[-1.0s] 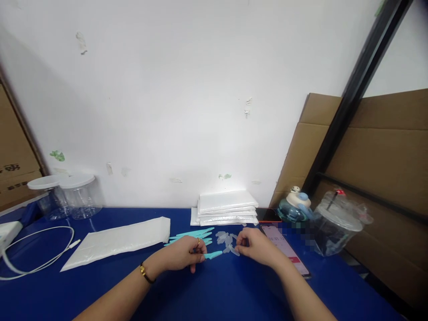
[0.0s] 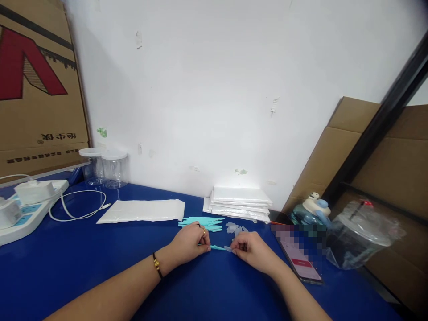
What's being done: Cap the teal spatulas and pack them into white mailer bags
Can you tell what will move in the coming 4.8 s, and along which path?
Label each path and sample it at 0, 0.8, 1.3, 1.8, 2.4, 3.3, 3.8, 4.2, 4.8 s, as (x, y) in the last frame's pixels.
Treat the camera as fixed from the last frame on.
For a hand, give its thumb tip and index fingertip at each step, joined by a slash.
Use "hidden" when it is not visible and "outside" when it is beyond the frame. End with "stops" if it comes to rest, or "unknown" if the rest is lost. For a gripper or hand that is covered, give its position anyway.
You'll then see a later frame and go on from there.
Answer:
teal spatula: (213, 248) (205, 255) stops
clear plastic cap: hidden (236, 239) (235, 242) (226, 246) (227, 250) stops
left hand: (209, 250)/(209, 250) (200, 229)/(199, 226) (203, 232)/(201, 236) (208, 242)/(206, 246) (198, 231)/(197, 236) (202, 233)/(201, 239) (202, 233)/(201, 239) (205, 237)/(204, 242) (199, 228)/(204, 225)
right hand: (236, 251)/(232, 254) (243, 237)/(239, 238) (240, 245)/(238, 245) (229, 248)/(228, 250) (254, 233)/(242, 230) (235, 240)/(231, 239) (237, 243)/(234, 244) (229, 244)/(225, 246) (250, 235)/(238, 233)

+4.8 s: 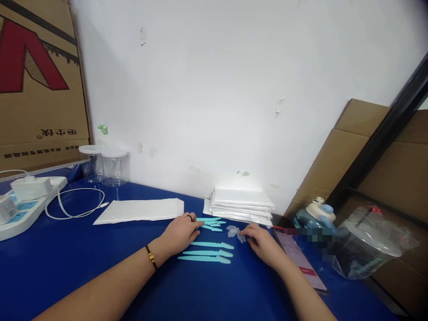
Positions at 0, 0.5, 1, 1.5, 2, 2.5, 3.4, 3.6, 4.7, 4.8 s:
teal spatula: hidden (205, 232) (211, 240) (210, 244) stops
clear plastic cap: (241, 236) (246, 244) (227, 242) (233, 245) stops
left hand: (199, 231)/(204, 227) (201, 232)/(200, 231) (207, 238)/(203, 242) (198, 227)/(201, 227) (197, 225)/(205, 220) (205, 227)/(207, 224) (207, 232)/(208, 232) (211, 230)/(210, 234) (202, 219)/(200, 224) (202, 218)/(200, 223)
right hand: (251, 239)/(239, 237) (249, 250)/(248, 247) (233, 245)/(228, 245) (246, 234)/(243, 235) (243, 241)/(239, 244) (244, 241)/(239, 243) (240, 240)/(236, 242) (238, 240)/(235, 242) (242, 232)/(239, 235) (244, 229)/(241, 233)

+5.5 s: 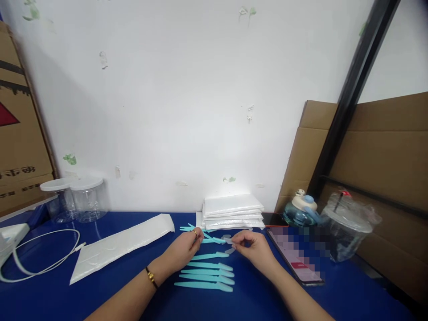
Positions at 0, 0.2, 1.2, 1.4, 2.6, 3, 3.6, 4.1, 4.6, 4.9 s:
teal spatula: (208, 241) (211, 244) (207, 259) (207, 259) hidden hidden hidden hidden hidden hidden
teal spatula: hidden hidden (205, 246) (206, 238) (207, 259) stops
teal spatula: hidden hidden hidden hidden (206, 237) (200, 240) (208, 248) (208, 254) stops
teal spatula: hidden hidden hidden hidden (206, 233) (206, 233) (206, 233) (206, 234) (208, 242) (209, 245)
clear plastic cap: (229, 241) (225, 244) (224, 260) (224, 260) hidden hidden hidden hidden hidden hidden
clear plastic cap: hidden hidden (228, 246) (228, 243) (224, 261) stops
clear plastic cap: hidden hidden hidden hidden (226, 241) (228, 246) (222, 249) (224, 254) stops
clear plastic cap: hidden hidden hidden hidden (226, 237) (226, 237) (226, 237) (226, 237) (227, 243) (224, 246)
left hand: (202, 237)/(200, 245) (206, 241)/(204, 249) (201, 244)/(201, 244) (204, 238)/(204, 240) (203, 246)/(204, 244) (195, 238)/(192, 242) (204, 246)/(201, 250) (205, 247)/(206, 247) (196, 240)/(197, 246) (198, 242)/(200, 248)
right hand: (233, 245)/(233, 244) (230, 248)/(230, 249) (235, 247)/(233, 251) (232, 246)/(234, 247) (234, 242)/(229, 242) (234, 245)/(230, 250) (230, 249)/(225, 253) (229, 247)/(223, 249) (232, 242)/(229, 246) (230, 244)/(226, 249)

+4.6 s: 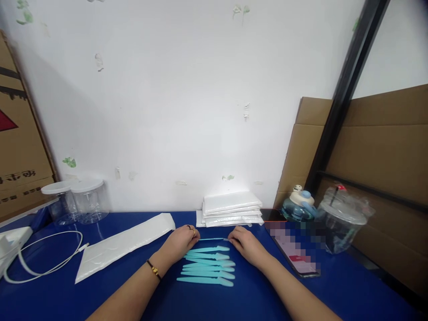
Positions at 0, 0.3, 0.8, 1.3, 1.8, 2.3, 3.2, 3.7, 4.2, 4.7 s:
bunch of teal spatulas: hidden hidden hidden (211, 263) (215, 275) (211, 263) (234, 229) hidden hidden hidden
white mailer bag: (125, 243) (125, 243) (125, 243) (125, 243) (125, 243) (125, 243) (171, 236) (196, 260) (194, 263) (193, 249)
left hand: (197, 237)/(198, 243) (199, 239)/(201, 245) (198, 239)/(201, 246) (208, 287)/(212, 247) (209, 286)/(211, 271) (201, 284)/(206, 242) (181, 234)/(196, 216) (203, 247)/(222, 219) (195, 249)/(221, 218) (185, 247)/(206, 224)
right hand: (232, 238)/(228, 242) (230, 240)/(226, 245) (231, 241)/(227, 246) (215, 285)/(215, 239) (223, 278)/(215, 270) (230, 267)/(221, 260) (242, 245)/(240, 247) unknown

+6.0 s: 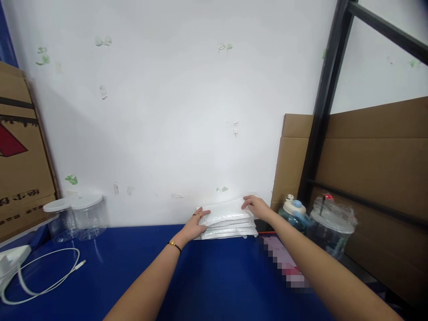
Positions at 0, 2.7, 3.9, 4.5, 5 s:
white mailer bag: (226, 211) (167, 215) (180, 262) (195, 264) (198, 253)
stack of white mailer bags: (227, 227) (169, 231) (175, 225) stops
left hand: (203, 228)/(208, 210) (147, 214)/(147, 214) (157, 227)/(153, 234) (177, 219)/(171, 228) (182, 208)/(177, 217)

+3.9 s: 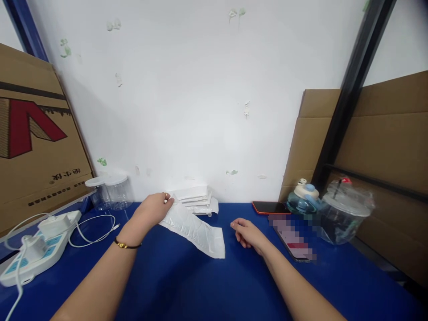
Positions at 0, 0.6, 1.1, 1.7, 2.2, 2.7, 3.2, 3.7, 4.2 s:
bunch of teal spatulas: hidden hidden hidden hidden (223, 239) (218, 244) (226, 247) (236, 246) (228, 247)
white mailer bag: (192, 227) (204, 229) (207, 220) (207, 220) (163, 219) (149, 252) (137, 242) stops
teal spatula: hidden hidden hidden hidden hidden hidden hidden (228, 238) (217, 223)
left hand: (172, 199)/(169, 205) (189, 194)/(184, 201) (193, 184)/(189, 191) (189, 185)/(186, 191) (143, 190)/(140, 193) (148, 226)/(147, 208) (172, 247)/(176, 225) (226, 244)/(224, 237) (209, 224)/(210, 228)
right hand: (231, 223)/(232, 228) (235, 222)/(231, 219) (242, 267)/(228, 228) (227, 249)/(224, 235) (232, 245)/(228, 240) (230, 255)/(225, 238) (243, 246)/(236, 235) (245, 238)/(244, 239) (237, 225)/(239, 231)

